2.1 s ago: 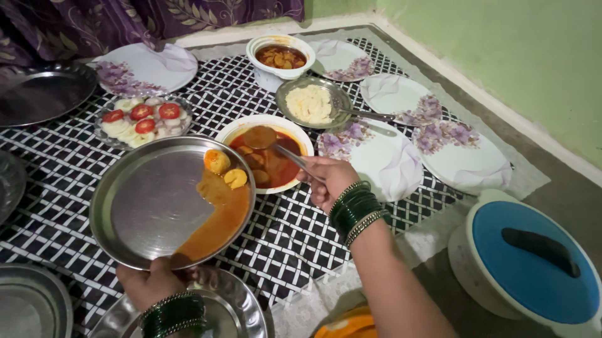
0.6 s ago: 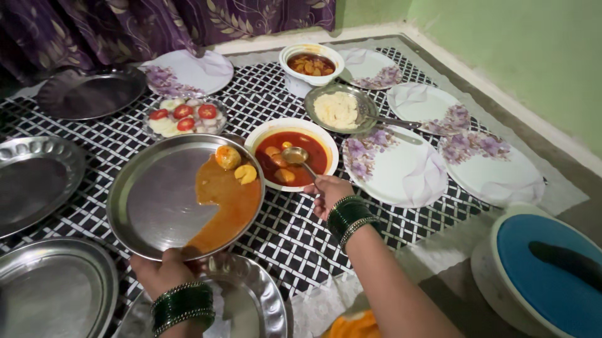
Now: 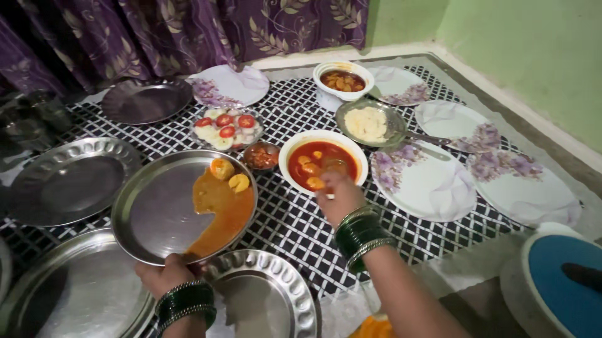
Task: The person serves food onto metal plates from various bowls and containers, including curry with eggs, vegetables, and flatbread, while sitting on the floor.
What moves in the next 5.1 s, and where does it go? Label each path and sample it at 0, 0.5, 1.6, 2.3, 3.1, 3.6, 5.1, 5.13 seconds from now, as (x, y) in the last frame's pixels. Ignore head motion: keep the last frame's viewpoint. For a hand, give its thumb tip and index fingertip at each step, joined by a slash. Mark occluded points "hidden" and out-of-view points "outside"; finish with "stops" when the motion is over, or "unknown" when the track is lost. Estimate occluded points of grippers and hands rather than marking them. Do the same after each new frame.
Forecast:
plain round steel plate with raised rim: (184, 207) (149, 215) (180, 200) (189, 198) (195, 198) (165, 184) stops
steel plate with fluted rim: (249, 302) (249, 302) (249, 302) (249, 302) (249, 302) (249, 302) (238, 208) (241, 212)
steel serving ladle: (336, 172) (337, 187) stops
left hand: (175, 256)/(149, 250) (159, 262)/(129, 263) (191, 242)/(161, 244) (207, 233)/(199, 239) (200, 241)/(162, 254) (192, 238)/(162, 253) (210, 250)/(214, 242) (212, 253)/(214, 241)
right hand: (317, 194)/(323, 178) (247, 240)/(237, 228) (249, 243)/(244, 232) (254, 244)/(247, 233) (252, 252)/(249, 240) (248, 256)/(249, 246) (309, 192)/(310, 187) (312, 192)/(314, 189)

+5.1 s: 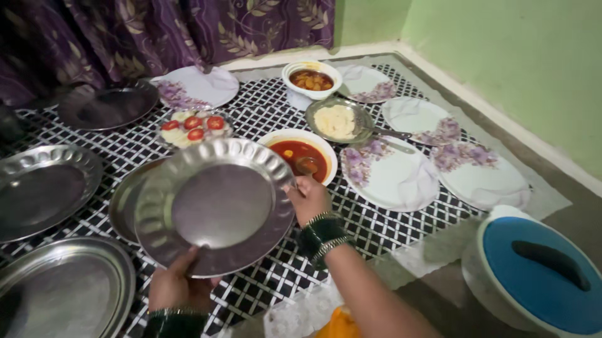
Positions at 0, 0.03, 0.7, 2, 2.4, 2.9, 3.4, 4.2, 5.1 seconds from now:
steel plate with fluted rim: (216, 207) (220, 209) (216, 210) (202, 211) (204, 212) (205, 211) (207, 211) (201, 205) (205, 204)
steel serving ladle: (307, 169) (307, 169) (307, 169) (305, 177) (301, 172) (299, 176) (297, 178) (281, 172) (277, 165)
left hand: (191, 249)/(195, 242) (193, 251)/(196, 241) (213, 255)/(208, 237) (212, 252)/(205, 244) (212, 253)/(208, 243) (213, 254)/(208, 246) (217, 255)/(210, 243) (213, 250)/(207, 238) (213, 250)/(215, 242)
right hand: (287, 188)/(287, 183) (289, 187)/(291, 184) (321, 204)/(336, 192) (312, 195)/(308, 201) (312, 202)/(311, 193) (305, 193)/(298, 195) (309, 197)/(302, 194) (307, 192)/(298, 190) (305, 193)/(295, 181)

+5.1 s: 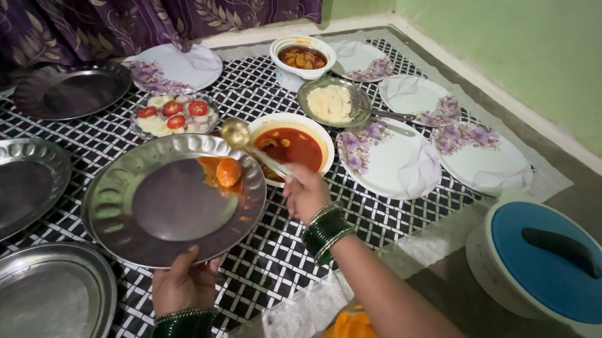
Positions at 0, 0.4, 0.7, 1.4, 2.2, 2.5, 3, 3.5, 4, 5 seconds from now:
steel plate with fluted rim: (177, 200) (175, 204) (176, 208) (176, 206) (179, 208) (176, 208) (175, 206) (182, 203) (200, 199) (196, 201)
steel serving ladle: (261, 155) (299, 160) (306, 163) (296, 164) (288, 170) (292, 163) (286, 160) (261, 167) (252, 173) (259, 155)
left hand: (191, 248)/(193, 238) (190, 251)/(187, 233) (189, 253)/(190, 238) (191, 251)/(186, 237) (195, 251)/(191, 238) (192, 252)/(187, 239) (190, 251)/(191, 242) (193, 249)/(196, 243) (202, 249)/(201, 237) (200, 250)/(203, 246)
right hand: (291, 180)/(280, 168) (311, 175)/(308, 173) (314, 189)/(314, 175) (314, 182)/(307, 180) (306, 183)/(298, 183) (312, 179)/(304, 179) (310, 176)/(300, 174) (292, 182)/(281, 181) (284, 186)/(272, 183) (288, 178)/(278, 167)

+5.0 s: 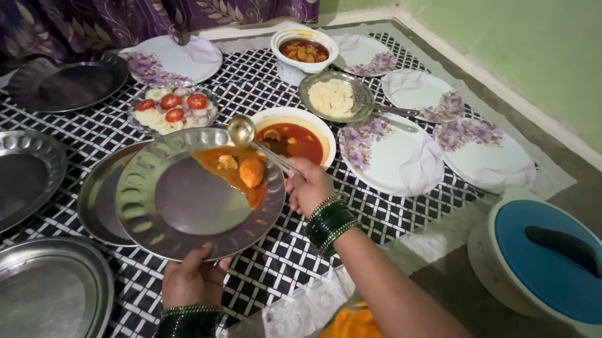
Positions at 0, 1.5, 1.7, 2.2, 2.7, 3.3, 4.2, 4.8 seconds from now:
steel plate with fluted rim: (200, 194) (226, 249) (233, 248) (246, 249) (249, 247) (260, 244) (258, 235) (258, 235)
steel serving ladle: (263, 149) (292, 184) (292, 184) (293, 184) (290, 185) (284, 185) (267, 195) (278, 188)
left hand: (204, 244)/(206, 240) (216, 293)/(223, 286) (221, 291)/(229, 283) (235, 291)/(232, 288) (203, 283)/(192, 290) (215, 279)/(204, 282) (135, 297)/(99, 283) (167, 291)/(134, 264)
right hand: (293, 173)/(283, 162) (306, 190)/(300, 199) (306, 190)/(300, 199) (307, 191)/(302, 199) (305, 193)/(302, 203) (304, 194)/(302, 205) (289, 200)/(291, 210) (299, 196)/(298, 206)

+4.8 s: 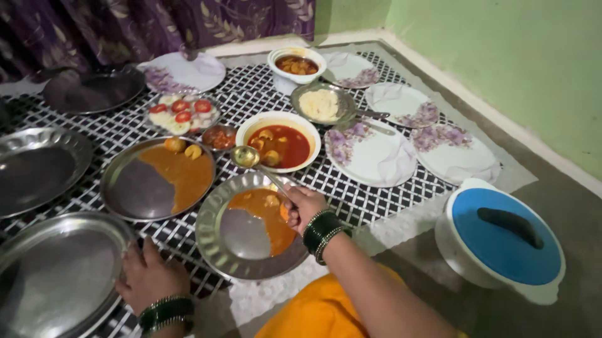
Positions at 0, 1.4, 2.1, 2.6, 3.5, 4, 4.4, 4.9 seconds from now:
steel serving ladle: (265, 173) (315, 160) (315, 160) (315, 160) hidden hidden (296, 171) (295, 173)
white plate with purple flowers: (371, 152) (371, 152) (367, 158) (371, 157) (354, 167) (225, 170) (181, 172) (177, 181)
left hand: (171, 265)/(144, 241) (327, 189)/(329, 168) (361, 184)/(361, 169) (350, 190)/(350, 173) (302, 163)/(304, 173) (195, 209)/(204, 203) (173, 216)/(183, 215) (192, 226)/(185, 213)
right hand: (286, 186)/(285, 195) (352, 165)/(359, 163) (369, 187)/(370, 196) (381, 182)/(385, 192) (449, 180)/(447, 179) (339, 154)/(344, 158) (292, 189)/(312, 185) (295, 190)/(309, 190)

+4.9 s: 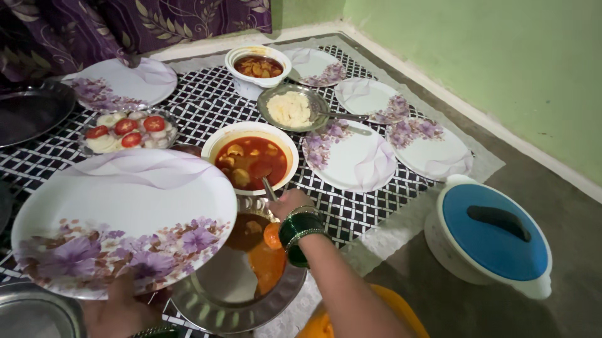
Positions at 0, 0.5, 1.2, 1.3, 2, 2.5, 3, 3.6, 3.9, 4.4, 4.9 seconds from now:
steel serving ladle: (268, 189) (272, 174) (273, 152) (269, 163) (273, 164) (266, 183) (259, 189) (265, 171) (246, 164) (226, 183) (231, 176)
white plate with purple flowers: (125, 223) (131, 226) (129, 229) (128, 229) (127, 231) (124, 234) (123, 234) (125, 228) (141, 223) (160, 219) (158, 222)
left hand: (152, 275)/(141, 260) (135, 270)/(122, 256) (134, 268)/(118, 255) (134, 269)/(117, 257) (135, 274)/(122, 260) (130, 275)/(114, 261) (129, 274)/(106, 259) (135, 273)/(123, 259) (140, 271)/(134, 259) (155, 276)/(154, 262) (149, 275)/(146, 260)
right hand: (270, 205)/(285, 202) (292, 191)/(289, 188) (296, 185)/(288, 167) (296, 189)/(286, 172) (295, 188)/(287, 173) (284, 194)/(280, 188) (280, 196)/(271, 197) (290, 187)/(281, 181) (281, 181)/(268, 174) (259, 194)/(246, 191) (268, 192)/(255, 181)

